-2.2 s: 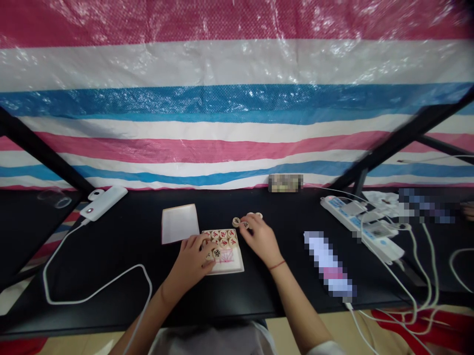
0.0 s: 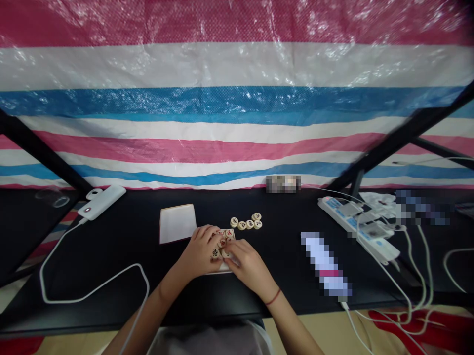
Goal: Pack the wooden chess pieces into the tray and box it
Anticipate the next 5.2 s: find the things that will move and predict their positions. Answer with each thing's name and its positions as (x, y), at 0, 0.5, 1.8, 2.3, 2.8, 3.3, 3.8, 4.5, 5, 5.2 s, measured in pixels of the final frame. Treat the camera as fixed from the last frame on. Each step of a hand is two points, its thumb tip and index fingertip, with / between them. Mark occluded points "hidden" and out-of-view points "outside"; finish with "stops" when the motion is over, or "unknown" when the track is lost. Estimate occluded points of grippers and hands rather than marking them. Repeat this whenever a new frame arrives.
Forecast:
round wooden piece, black character: (256, 217) (256, 217) (233, 223) (250, 228) (237, 251) (233, 250) stops
round wooden piece, black character: (234, 222) (234, 222) (234, 222) (234, 222) (234, 222) (234, 222) (234, 222) (233, 221) (215, 229) (227, 229)
left hand: (222, 257)/(226, 239) (220, 259)/(227, 234) (227, 238)/(228, 220) (233, 260)/(234, 259) (232, 258)/(232, 236) (228, 258)/(231, 234) (227, 256)/(231, 233) (213, 245)/(215, 229) (202, 247)/(205, 238) (204, 268)/(204, 267)
right hand: (228, 257)/(223, 257) (225, 257)/(224, 257) (232, 223)/(233, 218) (248, 225)/(249, 224) (238, 256)/(231, 248) (235, 258)/(232, 257) (234, 257)/(230, 256) (236, 222)/(231, 221) (212, 234)/(211, 230) (223, 231)/(222, 227)

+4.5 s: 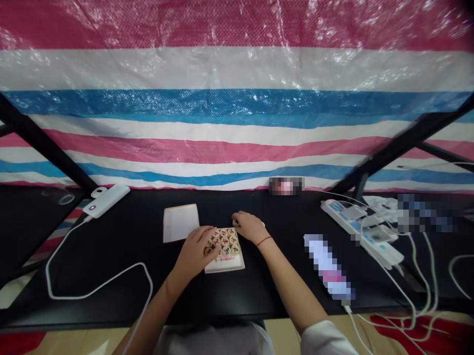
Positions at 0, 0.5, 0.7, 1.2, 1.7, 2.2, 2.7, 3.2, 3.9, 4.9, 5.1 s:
round wooden piece, black character: (236, 222) (219, 229) (231, 229) (220, 255) (210, 264) stops
round wooden piece, black character: (245, 226) (245, 226) (245, 226) (245, 226) (245, 226) (244, 226) (218, 245) (232, 237) (234, 239) (222, 260) (220, 262)
left hand: (217, 245)/(219, 229) (206, 246)/(209, 238) (207, 267)/(208, 267) (206, 268)/(210, 266) (199, 268)/(206, 263) (207, 267)/(212, 263) (219, 252)/(224, 240) (207, 255)/(208, 251) (221, 268)/(221, 266) (207, 268)/(217, 256) (208, 268)/(218, 256)
right hand: (239, 223)/(234, 222) (216, 234)/(215, 230) (226, 231)/(226, 227) (221, 262)/(219, 251) (210, 271)/(207, 264) (247, 230)/(239, 221) (216, 247)/(215, 243) (230, 238)/(229, 235) (231, 240)/(230, 237) (222, 264)/(220, 263) (223, 261)/(219, 263)

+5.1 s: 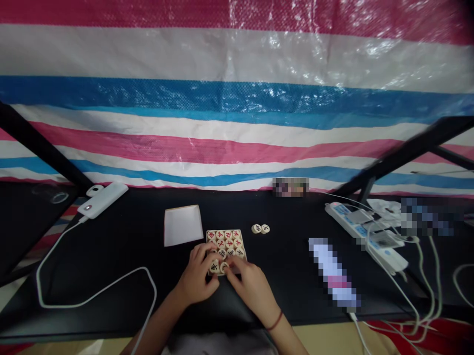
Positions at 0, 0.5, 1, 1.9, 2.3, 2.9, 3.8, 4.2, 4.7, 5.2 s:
round wooden piece, black character: (256, 229) (256, 230) (243, 233) (246, 253) (235, 264) (234, 266) hidden hidden hidden hidden
round wooden piece, black character: (265, 229) (265, 229) (265, 229) (265, 229) (265, 229) (265, 229) (250, 237) (258, 243) (260, 245) (257, 254)
left hand: (211, 274)/(222, 261) (226, 276)/(231, 265) (227, 260)/(229, 240) (234, 273)/(233, 268) (225, 273)/(225, 265) (224, 270)/(227, 258) (239, 251)/(244, 237) (237, 252)/(241, 252) (241, 262)/(242, 262) (239, 258)/(241, 260)
right hand: (227, 267)/(224, 269) (255, 231)/(250, 221) (240, 235)/(240, 229) (242, 257)/(241, 250) (232, 265)/(237, 265) (235, 263)/(232, 264) (248, 239)/(248, 231) (255, 243)/(255, 238) (257, 246)/(257, 241) (253, 257)/(250, 248)

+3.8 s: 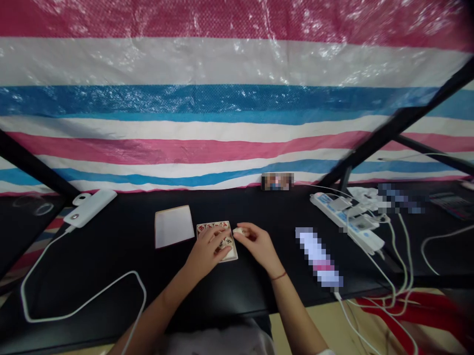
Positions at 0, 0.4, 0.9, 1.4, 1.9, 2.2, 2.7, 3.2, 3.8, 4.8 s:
printed chess box lid: (174, 227) (174, 227) (174, 227) (174, 227) (174, 227) (174, 227) (174, 227) (192, 229) (214, 233) (215, 235)
round wooden piece, black character: (238, 232) (246, 236) (248, 239) (245, 247) (238, 248) (233, 254) (231, 248) hidden hidden hidden
left hand: (228, 246)/(232, 232) (227, 247)/(230, 246) (231, 256)/(232, 257) (230, 253)/(231, 254) (231, 254)/(233, 257) (221, 259)/(226, 247) (205, 250)/(210, 236) unknown
right hand: (236, 234)/(236, 227) (243, 237)/(243, 232) (245, 239)/(245, 235) (242, 250)/(239, 243) (237, 250)/(236, 242) (233, 258)/(230, 254) (233, 254)/(229, 244) (217, 248)/(219, 229) (230, 237)/(230, 228) (230, 246)/(230, 233)

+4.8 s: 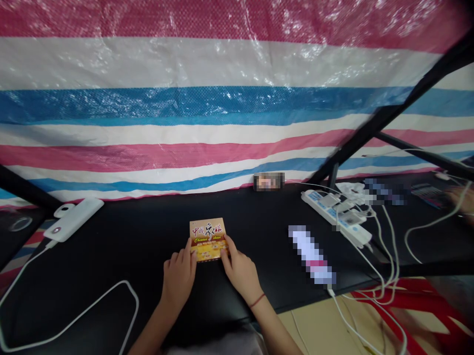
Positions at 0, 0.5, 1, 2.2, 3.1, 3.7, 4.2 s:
printed chess box lid: (208, 240) (207, 226) (207, 226) (207, 225) (207, 225) (205, 227) (169, 225)
square chess tray: (208, 245) (207, 232) (207, 232) hidden hidden (200, 248) (200, 248)
left hand: (192, 255)/(190, 241) (182, 225)/(182, 219) (184, 215)/(185, 208) (188, 221)/(187, 219) (183, 225)/(186, 224) (190, 232)/(191, 228) (151, 217)/(164, 210)
right hand: (224, 250)/(224, 236) (230, 217)/(230, 213) (226, 211)/(226, 218) (226, 213)/(227, 219) (225, 211)/(226, 220) (220, 217)/(218, 215) (162, 228)/(160, 220)

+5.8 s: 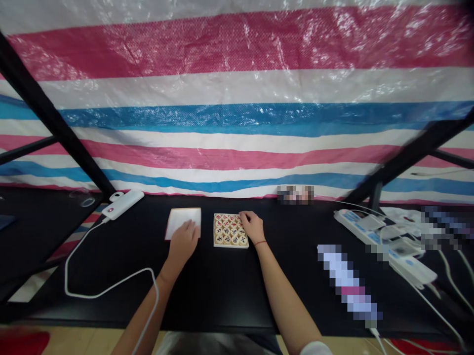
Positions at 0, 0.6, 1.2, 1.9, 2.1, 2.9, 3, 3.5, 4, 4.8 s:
printed chess box lid: (184, 224) (190, 234) (184, 233) stops
round wooden piece, red character: hidden hidden (236, 224) (253, 210) (253, 209) (250, 210) stops
round wooden piece, red character: (218, 218) (218, 218) (218, 218) (218, 218) (218, 218) (213, 215) (214, 215) (225, 210) (255, 206) (255, 207)
left hand: (198, 229)/(200, 225) (203, 239)/(206, 235) (211, 224)/(211, 224) (212, 218)/(214, 218) (208, 221)/(209, 223) (212, 221)/(211, 224) (212, 221)/(211, 223) (218, 216)/(217, 217) (214, 216)/(216, 216) (214, 220)/(217, 216)
right hand: (243, 214)/(237, 215) (238, 216)/(233, 220) (239, 218)/(234, 222) (251, 210)/(250, 208) (254, 210)/(253, 208) (235, 218)/(233, 217) (235, 218)/(232, 217) (226, 224)/(224, 218) (255, 213)/(253, 211) (250, 213)/(249, 211)

